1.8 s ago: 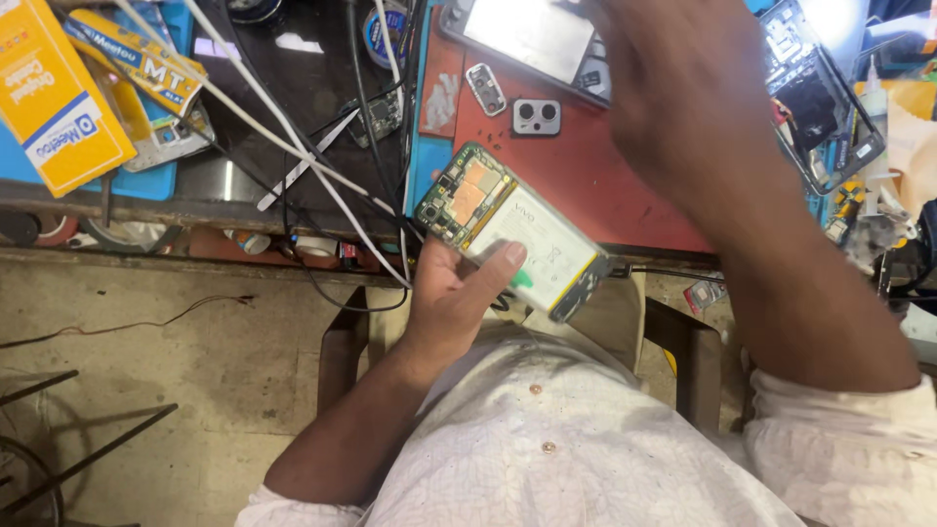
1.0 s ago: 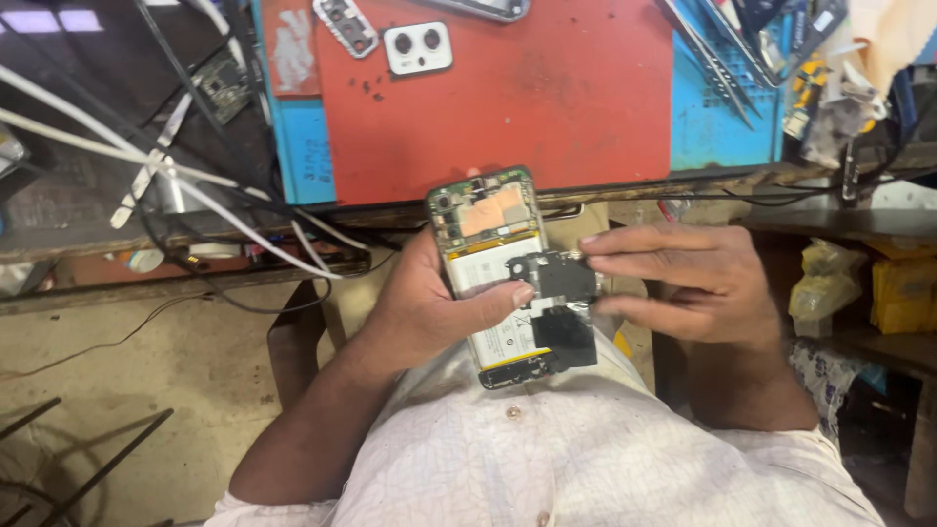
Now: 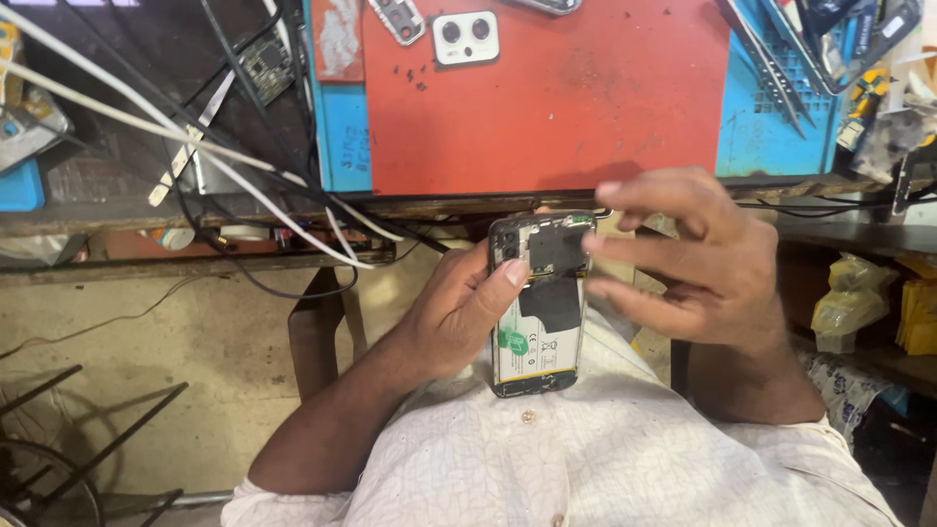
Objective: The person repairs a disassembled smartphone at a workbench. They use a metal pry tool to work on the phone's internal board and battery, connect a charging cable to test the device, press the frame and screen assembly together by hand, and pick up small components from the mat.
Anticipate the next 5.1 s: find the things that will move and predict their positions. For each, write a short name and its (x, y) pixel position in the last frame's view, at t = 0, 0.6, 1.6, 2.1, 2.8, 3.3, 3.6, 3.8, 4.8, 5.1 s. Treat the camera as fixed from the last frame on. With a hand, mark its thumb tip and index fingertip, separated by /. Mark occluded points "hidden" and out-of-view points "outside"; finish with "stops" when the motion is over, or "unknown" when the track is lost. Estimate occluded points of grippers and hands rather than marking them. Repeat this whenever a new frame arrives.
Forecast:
opened smartphone body: (537, 305) (547, 315) (461, 254) (462, 248) (480, 192) (494, 170) (525, 178) (528, 178) (566, 268) (570, 309)
black motherboard cover plate: (550, 258) (556, 274) (422, 195) (440, 190) (469, 163) (491, 141) (485, 143) (485, 138) (565, 227) (571, 287)
phone midframe with silver plate: (548, 4) (548, 4) outside outside (546, 194) (568, 157) (542, 171) (541, 170) (568, 271) (574, 313)
left hand: (517, 267)/(552, 248) (526, 273)/(560, 267) (432, 258)/(434, 198) (438, 242)/(461, 176) (513, 228)/(497, 150) (520, 215)/(500, 135) (471, 221)/(491, 141) (497, 227)/(491, 140) (531, 283)/(562, 211) (541, 328)/(573, 278)
right hand: (589, 283)/(595, 231) (596, 270)/(591, 226) (486, 6)/outside (559, 71)/outside (575, 305)/(620, 158) (562, 264)/(624, 177) (578, 264)/(617, 170) (578, 262)/(615, 167) (619, 243)/(626, 167) (624, 264)/(610, 234)

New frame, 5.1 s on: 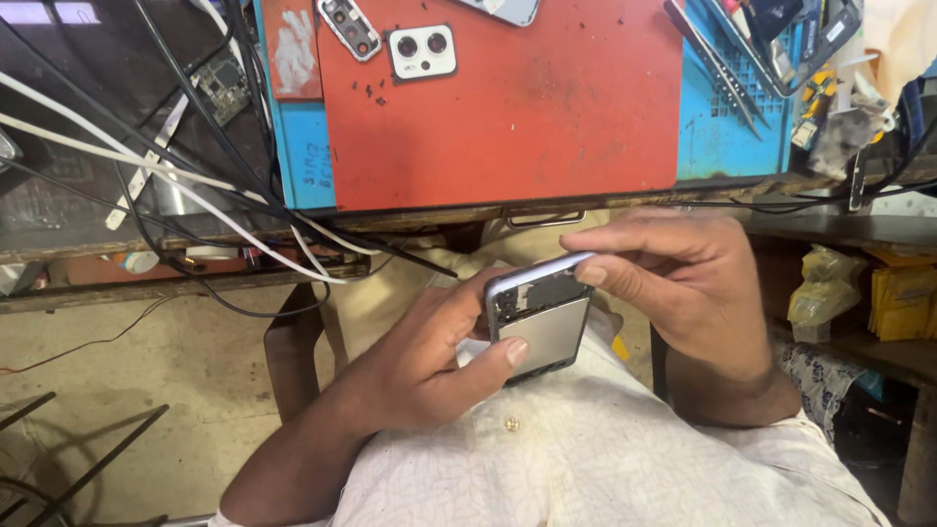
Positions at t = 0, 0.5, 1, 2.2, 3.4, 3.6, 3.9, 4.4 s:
opened smartphone body: (539, 316) (546, 335) (523, 320) (524, 154) stops
black motherboard cover plate: (539, 294) (549, 303) (517, 283) (444, 212) stops
phone midframe with silver plate: (540, 321) (546, 338) (525, 325) (528, 153) stops
metal tweezers: (714, 66) (714, 66) (714, 66) (569, 294) (566, 290) (565, 293) (563, 296) (566, 288)
left hand: (509, 337)/(540, 284) (511, 305)/(540, 282) (475, 307)/(494, 272) (470, 230)/(444, 159) (475, 230)/(446, 166) stops
right hand: (590, 269)/(575, 240) (597, 285)/(589, 252) (607, 228)/(603, 202) (503, 260)/(530, 261) (503, 254)/(530, 256) (504, 257)/(529, 261) (502, 260)/(531, 261) (504, 251)/(533, 253)

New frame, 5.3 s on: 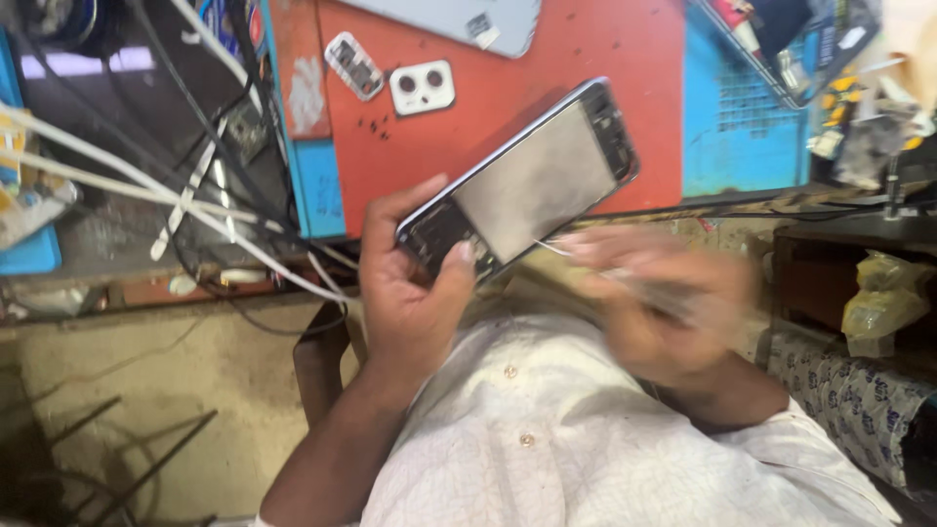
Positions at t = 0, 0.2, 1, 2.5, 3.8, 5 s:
opened smartphone body: (521, 184) (516, 215) (550, 375) (528, 360) (505, 226) (475, 254)
black motherboard cover plate: (438, 239) (438, 275) hidden hidden hidden hidden
phone midframe with silver plate: (524, 184) (519, 215) (549, 380) (529, 363) (518, 213) (487, 243)
metal tweezers: (622, 278) (702, 141) (712, 133) stops
black screen with printed film: hidden hidden hidden hidden (493, 231) (453, 259)
left hand: (465, 251)/(436, 192) (462, 285)/(430, 221) (527, 372)/(544, 336) (480, 348)/(511, 323) (498, 264)/(498, 195) (519, 287)/(466, 215)
right hand: (602, 264)/(627, 249) (699, 148)/(721, 113) (608, 363)/(599, 326) (591, 330)/(580, 314) (579, 350)/(604, 289) (577, 313)/(586, 271)

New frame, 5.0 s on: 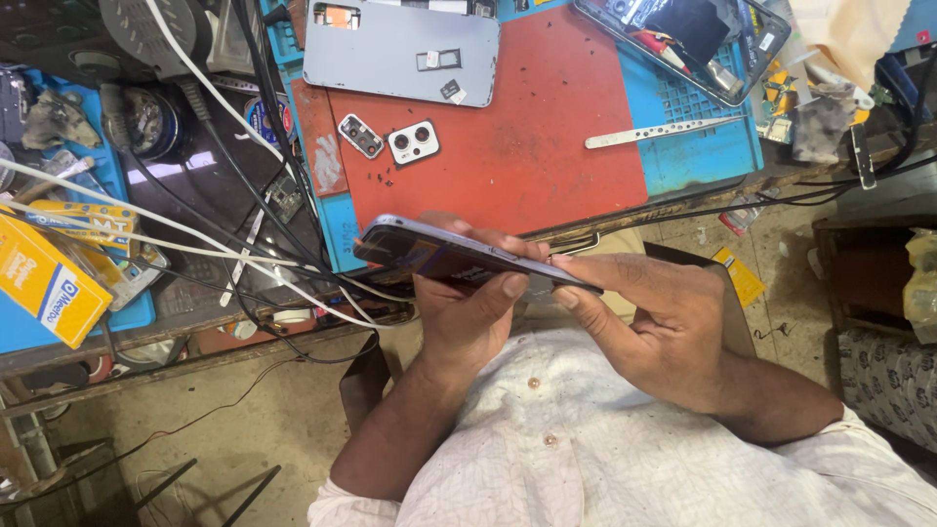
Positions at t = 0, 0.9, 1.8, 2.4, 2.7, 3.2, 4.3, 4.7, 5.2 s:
opened smartphone body: (471, 259) (479, 263) (552, 355) (551, 351) (566, 338) (497, 314) (449, 259) (567, 313) (594, 324)
phone midframe with silver plate: (480, 249) (489, 235) (544, 307) (547, 302) (507, 308) (433, 319) (535, 293) (572, 284) (597, 320)
black screen with printed film: (454, 265) (479, 269) (561, 360) (571, 354) (571, 344) (501, 314) (507, 284) (571, 369) (603, 362)
left hand: (513, 282)/(461, 229) (444, 251)/(412, 176) (507, 323)/(591, 295) (529, 319)/(596, 296) (530, 307)/(593, 282) (558, 399)/(477, 209) (403, 283)/(502, 212) (579, 319)/(621, 271) (638, 376)/(649, 273)
right hand: (566, 299)/(567, 260) (569, 293)/(562, 264) (577, 316)/(582, 306) (574, 378)/(611, 303) (604, 320)/(610, 277) (576, 300)/(559, 240) (540, 386)/(576, 284) (620, 256)/(576, 221) (660, 281)/(616, 269)

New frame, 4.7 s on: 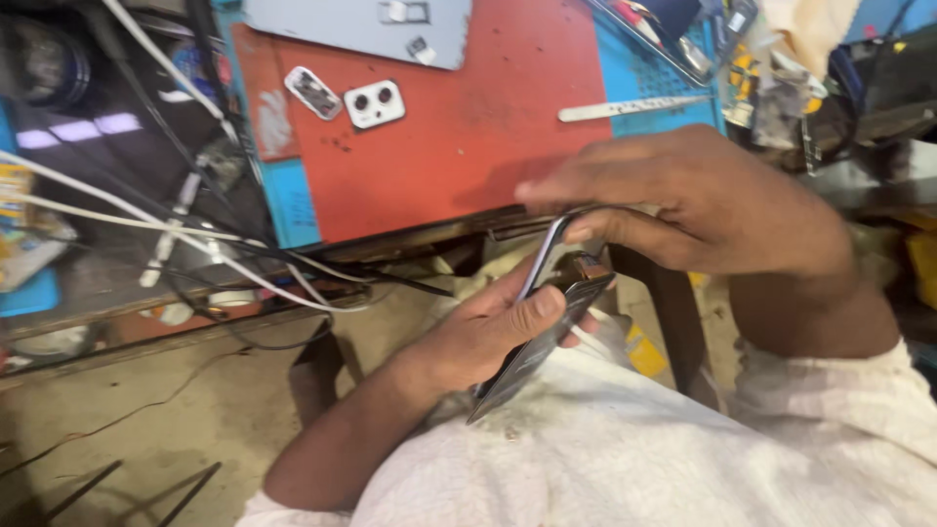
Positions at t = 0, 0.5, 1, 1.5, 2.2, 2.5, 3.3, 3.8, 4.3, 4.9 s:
opened smartphone body: (536, 290) (563, 302) (559, 307) (546, 309) (476, 308) (464, 320) (447, 330) (442, 323) stops
phone midframe with silver plate: (542, 261) (565, 297) (561, 300) (540, 298) (464, 249) (443, 273) (450, 301) stops
black screen with printed film: (539, 348) (570, 340) (585, 325) (561, 332) (488, 341) (468, 340) (442, 349) (437, 337) (440, 341) (433, 332)
left hand: (550, 296)/(588, 249) (607, 353)/(616, 251) (606, 342)/(611, 261) (568, 372)/(597, 269) (464, 324)/(530, 281) (378, 309)/(469, 259) (348, 321)/(407, 266) (345, 317)/(402, 259) (342, 314)/(398, 255) (336, 299)/(390, 246)
right hand: (592, 231)/(549, 193) (629, 257)/(587, 245) (632, 265)/(560, 261) (598, 262)/(541, 206) (534, 267)/(514, 233) (512, 294)/(499, 262) (518, 366)/(506, 336) (519, 361)/(507, 320) (509, 355)/(494, 326) (529, 381)/(513, 346)

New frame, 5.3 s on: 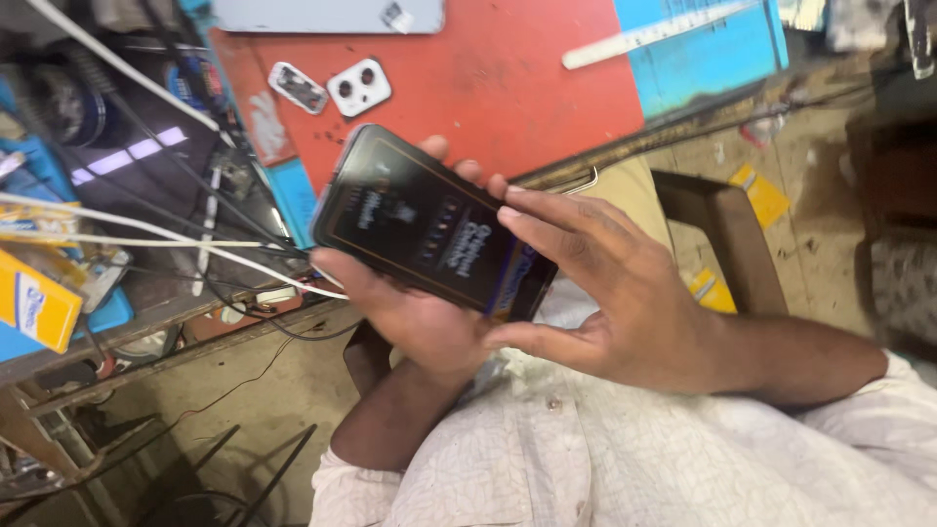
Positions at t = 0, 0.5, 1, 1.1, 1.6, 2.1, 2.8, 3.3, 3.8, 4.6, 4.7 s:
opened smartphone body: (436, 227) (487, 228) (491, 236) (491, 236) (496, 236) (499, 243) (462, 242) (550, 246) (457, 252) (406, 273) (409, 271)
black motherboard cover plate: hidden hidden hidden hidden hidden hidden hidden (541, 176) (426, 206) (363, 227) (365, 225)
phone midframe with silver plate: hidden hidden hidden hidden hidden hidden hidden (551, 253) (462, 257) (411, 278) (414, 276)
black screen with printed film: (439, 228) (494, 231) (499, 238) (498, 238) (503, 238) (506, 245) (465, 241) hidden hidden hidden hidden
left hand: (319, 268)/(398, 170) (424, 300)/(438, 152) (413, 301)/(441, 160) (414, 298)/(441, 163) (422, 297)/(452, 163) (474, 295)/(454, 171) (452, 276)/(357, 167) (540, 308)/(549, 275) (463, 281)/(460, 239) (416, 283)/(397, 244) (418, 281)/(399, 243)
right hand: (507, 340)/(515, 213) (534, 313)/(527, 221) (538, 317)/(522, 237) (539, 319)/(524, 238) (544, 317)/(530, 238) (543, 322)/(532, 245) (569, 301)/(540, 260) (540, 189)/(512, 120) (374, 138)/(349, 94) (426, 94)/(419, 71) (397, 102)/(378, 68)

